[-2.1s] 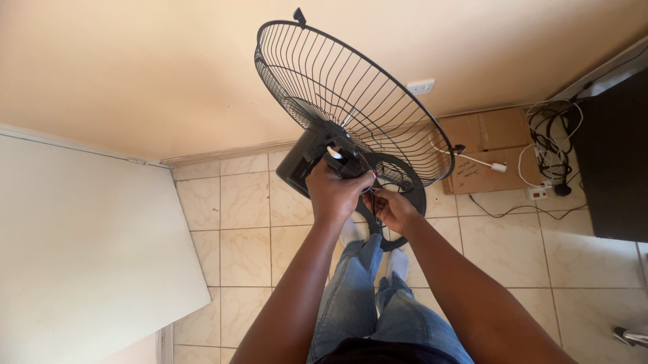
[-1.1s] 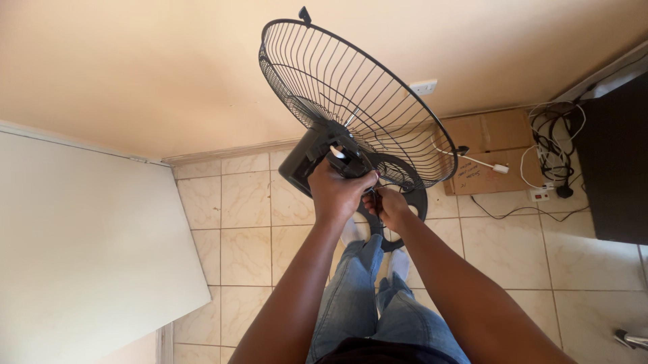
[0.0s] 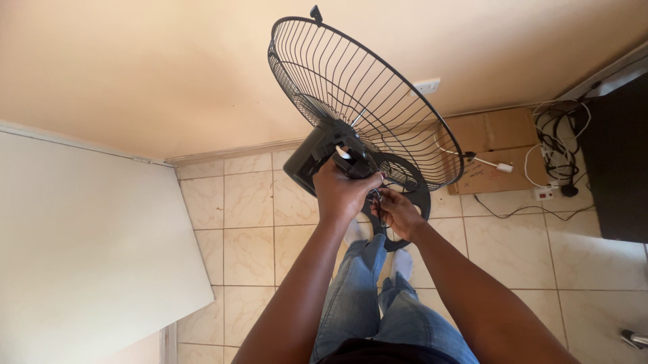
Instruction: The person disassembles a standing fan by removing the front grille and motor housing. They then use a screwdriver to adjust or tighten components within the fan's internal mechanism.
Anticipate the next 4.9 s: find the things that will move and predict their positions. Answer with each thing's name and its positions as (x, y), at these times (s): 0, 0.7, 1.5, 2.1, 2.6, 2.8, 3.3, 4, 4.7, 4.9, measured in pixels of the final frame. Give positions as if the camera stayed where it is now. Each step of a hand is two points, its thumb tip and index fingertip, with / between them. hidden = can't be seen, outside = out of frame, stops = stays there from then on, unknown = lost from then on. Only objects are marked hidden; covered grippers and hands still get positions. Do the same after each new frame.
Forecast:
black standing fan with rear grille: (345, 145) (346, 144) (344, 144) (344, 145) (347, 146) (348, 157) (344, 160) (345, 165) (346, 169) (344, 164)
left hand: (380, 174)/(363, 163) (382, 172)/(367, 164) (380, 171)/(363, 162) (381, 171)/(365, 161) (379, 174)/(363, 163) (377, 185)/(361, 169) (372, 188)/(357, 163) (375, 198)/(357, 169) (381, 200)/(360, 172) (381, 191)/(358, 165)
right hand: (380, 199)/(377, 191) (381, 194)/(373, 192) (380, 190)/(370, 198) (383, 190)/(377, 192) (382, 194)/(375, 195) (380, 203)/(371, 199) (379, 206)/(373, 199) (381, 206)/(375, 206) (380, 207)/(374, 207) (384, 203)/(378, 201)

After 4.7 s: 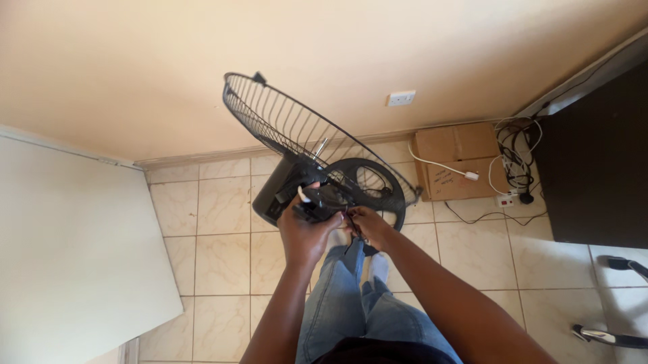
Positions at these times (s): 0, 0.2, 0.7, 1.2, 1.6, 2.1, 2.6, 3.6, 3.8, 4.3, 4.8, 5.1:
black standing fan with rear grille: (312, 181) (309, 176) (308, 174) (320, 178) (314, 171) stops
left hand: (339, 214)/(319, 187) (339, 205)/(316, 180) (337, 209)/(315, 180) (341, 228)/(329, 189) (340, 208)/(320, 179) (341, 203)/(323, 174) stops
right hand: (348, 217)/(343, 217) (353, 213)/(347, 211) (351, 214)/(344, 211) (347, 222)/(341, 220) (352, 217)/(348, 210) (353, 213)/(349, 209) (351, 212)/(348, 206) (359, 204)/(348, 207) (360, 202)/(345, 210) (354, 204)/(349, 204) (349, 210)/(349, 203) (350, 210)/(349, 202)

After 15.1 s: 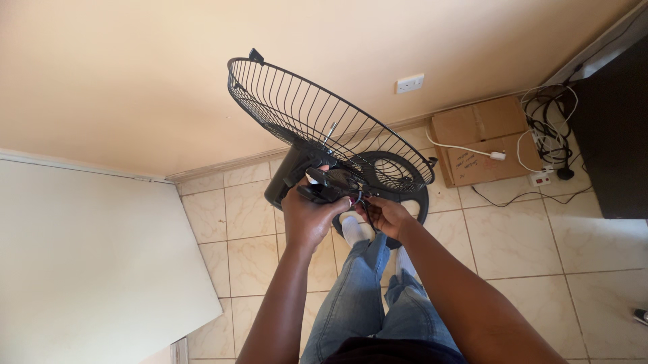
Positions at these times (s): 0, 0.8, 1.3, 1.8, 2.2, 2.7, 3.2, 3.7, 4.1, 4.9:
black standing fan with rear grille: (320, 167) (320, 167) (321, 167) (320, 166) (320, 166) (308, 164) (312, 163) (310, 160) (307, 161) (314, 177)
left hand: (347, 200)/(328, 169) (349, 200)/(328, 169) (349, 200)/(329, 168) (350, 199)/(330, 169) (349, 199)/(329, 167) (324, 200)/(307, 166) (327, 198)/(311, 166) (326, 195)/(311, 165) (320, 191)/(309, 163) (315, 203)/(306, 174)
right hand: (371, 198)/(362, 201) (369, 198)/(364, 200) (371, 204)/(362, 201) (364, 205)/(363, 199) (367, 202)/(361, 200) (356, 203)/(348, 197) (357, 203)/(351, 196) (356, 201)/(352, 197) (358, 201)/(353, 198) (363, 205)/(357, 204)

